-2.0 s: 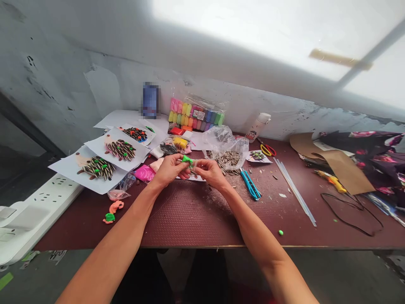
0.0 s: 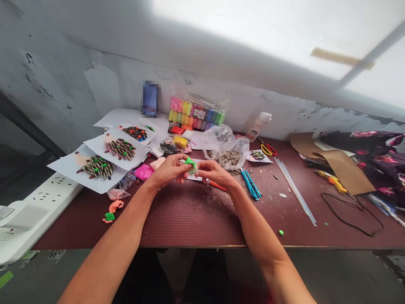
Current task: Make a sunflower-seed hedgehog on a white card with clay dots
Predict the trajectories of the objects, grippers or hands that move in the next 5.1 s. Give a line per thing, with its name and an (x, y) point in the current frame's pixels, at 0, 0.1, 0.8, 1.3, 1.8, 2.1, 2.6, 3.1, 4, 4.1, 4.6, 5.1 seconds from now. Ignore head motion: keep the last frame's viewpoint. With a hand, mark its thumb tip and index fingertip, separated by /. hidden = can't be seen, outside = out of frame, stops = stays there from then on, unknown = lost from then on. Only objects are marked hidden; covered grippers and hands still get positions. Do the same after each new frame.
small plastic bag of green clay: (190, 164) (191, 164) (188, 160) (180, 155) (176, 177) stops
left hand: (199, 166)/(192, 165) (198, 165)/(191, 164) (195, 163)/(190, 161) (183, 160)/(184, 152) (193, 158)/(192, 162) (198, 161)/(194, 170) (196, 160)/(189, 166) (194, 161)/(194, 162) (193, 159)/(188, 162) (193, 156)/(187, 162) (194, 162)/(188, 162) (195, 163)/(191, 162)
right hand: (193, 173)/(195, 175) (193, 172)/(196, 174) (196, 164)/(197, 166) (207, 152)/(202, 154) (198, 160)/(198, 160) (192, 163)/(194, 163) (194, 162)/(190, 162) (197, 159)/(194, 160) (200, 159)/(197, 159) (200, 159)/(197, 160) (202, 154)/(207, 162) (194, 163)/(197, 166)

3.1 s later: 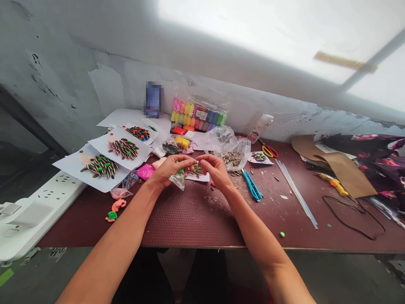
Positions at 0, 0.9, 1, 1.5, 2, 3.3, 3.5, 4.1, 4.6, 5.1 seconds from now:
right hand: (199, 160)/(196, 161) (202, 160)/(199, 160) (202, 160)/(199, 160) (205, 155)/(209, 163) (197, 164)/(199, 166) (205, 167)/(203, 167) (203, 169)/(200, 169) stops

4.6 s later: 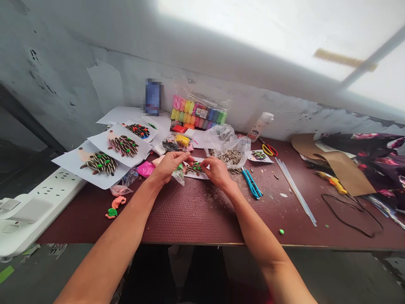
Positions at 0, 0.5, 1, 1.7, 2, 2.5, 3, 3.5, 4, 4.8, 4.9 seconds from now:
small plastic bag of green clay: (179, 173) (179, 173) (179, 173) (179, 173) (179, 173) (179, 173) (179, 173) (179, 173) (179, 172) (189, 165) (192, 165)
right hand: (202, 167)/(199, 167) (201, 167)/(199, 169) (201, 167)/(200, 169) (203, 166)/(202, 168) (202, 166)/(200, 168) (202, 165)/(200, 168) (204, 167)/(201, 168) (205, 168)/(200, 168) (206, 161)/(202, 163) (193, 164)/(193, 164) (197, 160)/(197, 162)

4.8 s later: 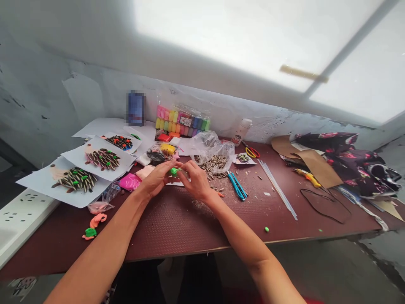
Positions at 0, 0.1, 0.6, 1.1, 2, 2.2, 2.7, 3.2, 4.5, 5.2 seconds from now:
small plastic bag of green clay: (174, 172) (177, 173) (178, 169) (210, 179) hidden hidden hidden hidden hidden hidden
left hand: (179, 160)/(182, 166) (183, 165)/(183, 166) (183, 165)/(178, 165) (164, 160)/(165, 162) (162, 169)/(168, 165) (162, 169)/(167, 166) (162, 169)/(167, 165) (162, 169)/(167, 167) (159, 167)/(166, 166) (162, 170)/(165, 175)
right hand: (177, 171)/(178, 172) (182, 167)/(182, 169) (189, 165)/(185, 168) (212, 168)/(206, 172) (197, 167)/(194, 167) (198, 167)/(195, 168) (199, 168)/(196, 169) (198, 168)/(192, 162) (197, 168)/(192, 167) (195, 167)/(192, 169)

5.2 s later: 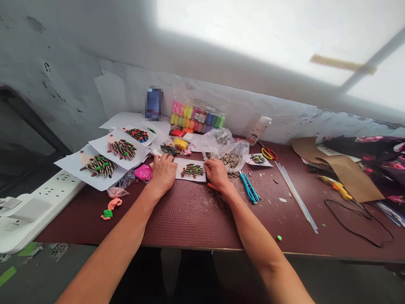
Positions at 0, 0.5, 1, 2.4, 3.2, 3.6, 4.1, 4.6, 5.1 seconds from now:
white card with sunflower-seed hedgehog: (190, 171) (191, 170) (190, 170) (190, 170) (190, 169) (190, 169) (191, 165) (191, 164) (190, 160)
left hand: (173, 164)/(177, 169) (173, 165)/(179, 167) (170, 162)/(177, 156) (173, 157)/(178, 157) (173, 158)/(179, 155) (173, 159)/(180, 156) (174, 157)/(179, 154) (175, 156)/(179, 151) (174, 149)/(177, 150)
right hand: (206, 165)/(203, 166) (206, 165)/(203, 166) (208, 165)/(202, 163) (207, 164)/(202, 163) (208, 165)/(202, 166) (208, 164)/(202, 166) (207, 162)/(204, 163) (207, 159)/(206, 163) (205, 156)/(203, 158)

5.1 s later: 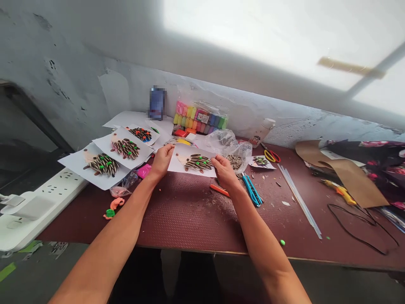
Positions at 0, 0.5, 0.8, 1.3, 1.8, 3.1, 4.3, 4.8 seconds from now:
white card with sunflower-seed hedgehog: (193, 161) (187, 160) (184, 153) (164, 135) (148, 126) (141, 130) stops
right hand: (209, 157)/(207, 159) (202, 160)/(201, 160) (197, 155)/(198, 155) (178, 141)/(179, 139) (163, 133)/(164, 129) (160, 137)/(157, 133) (191, 171)/(189, 174) (191, 171)/(190, 170)

